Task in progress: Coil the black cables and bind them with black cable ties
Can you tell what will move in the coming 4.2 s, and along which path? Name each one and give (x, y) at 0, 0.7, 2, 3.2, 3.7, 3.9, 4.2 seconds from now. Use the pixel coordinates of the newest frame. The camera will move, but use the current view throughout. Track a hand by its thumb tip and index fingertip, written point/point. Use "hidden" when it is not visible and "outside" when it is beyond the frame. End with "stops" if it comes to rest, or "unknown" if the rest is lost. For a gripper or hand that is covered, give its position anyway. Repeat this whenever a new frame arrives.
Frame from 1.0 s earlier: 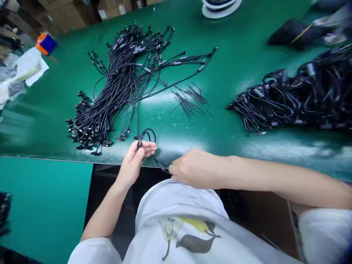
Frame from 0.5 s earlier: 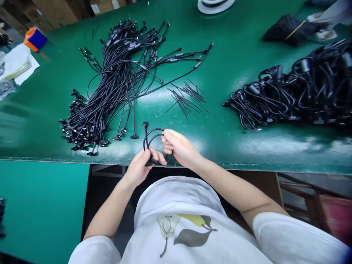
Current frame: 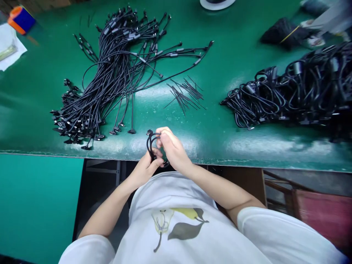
black cable: (153, 147) (163, 150) (165, 157) (160, 130) (161, 129) (166, 129) (164, 140)
left hand: (165, 159)/(160, 157) (169, 161)/(167, 166) (169, 153)/(174, 161) (162, 135)/(161, 136) (158, 137)/(163, 138) (163, 140)/(161, 148) (165, 147)/(161, 151)
right hand: (162, 132)/(156, 140) (168, 117)/(154, 141) (171, 151)/(178, 153) (205, 92)/(202, 95) (163, 145)/(161, 143) (162, 146)/(164, 144) (163, 150)/(167, 147)

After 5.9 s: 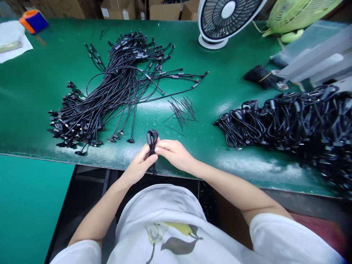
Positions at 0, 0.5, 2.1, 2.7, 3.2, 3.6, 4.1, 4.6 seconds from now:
black cable: (152, 148) (160, 139) hidden hidden hidden hidden hidden hidden
black cable: hidden hidden hidden hidden hidden (99, 75) (76, 71) outside
left hand: (157, 155)/(160, 143) (161, 144)/(166, 131) (127, 124)/(130, 121) (114, 132)/(117, 127) (105, 136)/(112, 132) (98, 138)/(104, 131) (81, 131)/(76, 118) (101, 74)/(96, 63)
right hand: (154, 149)/(157, 156) (163, 150)/(158, 144) outside (154, 96)/(149, 93) (140, 70)/(138, 70) (101, 78)/(96, 71) (72, 58)/(82, 61) unknown

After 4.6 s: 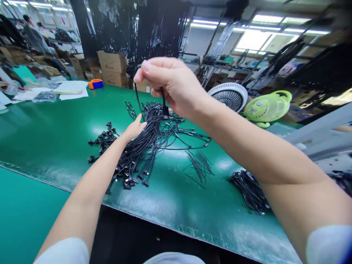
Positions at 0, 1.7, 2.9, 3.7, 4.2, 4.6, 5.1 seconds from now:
black cable: (140, 106) (228, 177) (174, 134) (169, 171) (190, 199) (186, 193) (195, 218)
left hand: (146, 125)/(143, 117) (186, 171)/(191, 170) (26, 186)/(71, 176) (141, 173)/(147, 179) (194, 207)/(191, 213) (186, 203)/(179, 209) (202, 222)/(197, 231)
right hand: (135, 65)/(136, 87) (315, 225)/(284, 226) (219, 137)/(213, 137) (214, 183)/(205, 180) (202, 199)/(192, 198) (198, 184)/(192, 194) (191, 182)/(186, 187)

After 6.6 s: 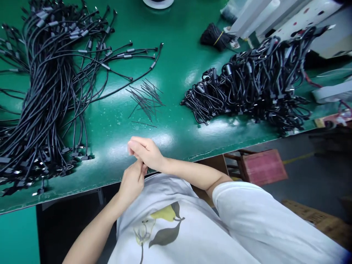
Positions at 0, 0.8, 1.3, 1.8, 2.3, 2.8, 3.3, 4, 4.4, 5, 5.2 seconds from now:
black cable: (144, 166) (131, 152) (127, 168) (131, 165) (119, 157) (126, 147) (127, 147) (143, 142) (153, 139) (141, 141) (143, 139)
black cable tie: (144, 124) (134, 155) (131, 154) (128, 152) (125, 150) hidden hidden hidden hidden hidden hidden
left hand: (147, 165)/(145, 171) (131, 156)/(133, 148) (131, 166)/(133, 166) (135, 169)/(140, 164) (123, 169)/(135, 172) (118, 173)/(131, 186) (133, 153)/(139, 161) (152, 154)/(155, 148) (152, 143)/(148, 131) (133, 139)/(137, 135) (135, 137)/(140, 133)
right hand: (128, 141)/(131, 154) (136, 158)/(138, 160) (136, 169)/(130, 166) (138, 169)/(140, 166) (120, 152)/(132, 156) (124, 152)/(133, 157) (134, 152)/(136, 148) (210, 88)/(214, 88) (156, 143)/(152, 136) (150, 138)/(146, 137) (149, 135)/(147, 140)

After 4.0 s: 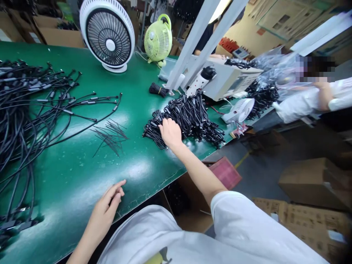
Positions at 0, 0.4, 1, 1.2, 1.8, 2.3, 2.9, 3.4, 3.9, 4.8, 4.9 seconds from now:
black cable: (107, 182) (117, 176) (103, 182) (105, 179) (120, 161) hidden hidden hidden hidden hidden hidden
bundle of black cable ties with yellow band: (158, 89) (158, 89) (158, 89) (158, 89) (158, 89) (158, 89) (156, 96) (106, 137) (64, 196) (84, 193) (82, 197)
left hand: (119, 193)/(124, 184) (115, 182)/(112, 169) (92, 182)/(99, 176) (94, 179)/(102, 174) (100, 173)/(109, 168) (108, 178)/(111, 173) (100, 168)/(97, 158) (99, 155)/(98, 141) (84, 193)/(73, 182) (90, 199)/(86, 178) (88, 198)/(88, 180)
right hand: (160, 125)/(163, 124) (120, 180)/(116, 174) (112, 176)/(109, 176) (112, 174)/(111, 179) (133, 158)/(132, 155) (158, 98)/(161, 99) (146, 95)/(151, 97) (93, 136)/(96, 130) (61, 220)/(61, 186) (71, 192)/(75, 186) (74, 192)/(77, 183)

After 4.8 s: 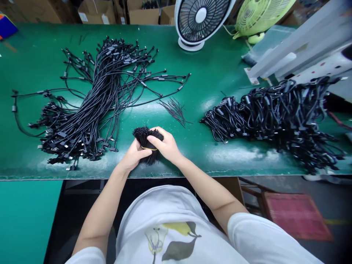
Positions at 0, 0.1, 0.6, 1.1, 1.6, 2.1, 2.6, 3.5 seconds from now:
bundle of black cable ties with yellow band: (148, 145) (147, 147) (144, 147) (142, 147) (144, 148) (142, 147) (137, 148) (123, 137)
handful of loose black cable ties: hidden hidden hidden hidden hidden (168, 136) (187, 97) (175, 109)
left hand: (155, 150)/(151, 136) (154, 149)/(152, 138) (151, 144)/(146, 137) (146, 140)/(143, 137) (151, 144)/(147, 138) (152, 144)/(149, 142) (144, 141)/(141, 139) (124, 126)/(123, 127)
right hand: (147, 139)/(147, 137) (148, 140)/(149, 136) (146, 143)/(146, 138) (144, 148)/(146, 142) (151, 140)/(148, 134) (163, 129)/(160, 137) (171, 96)/(179, 92) (169, 132)/(169, 135)

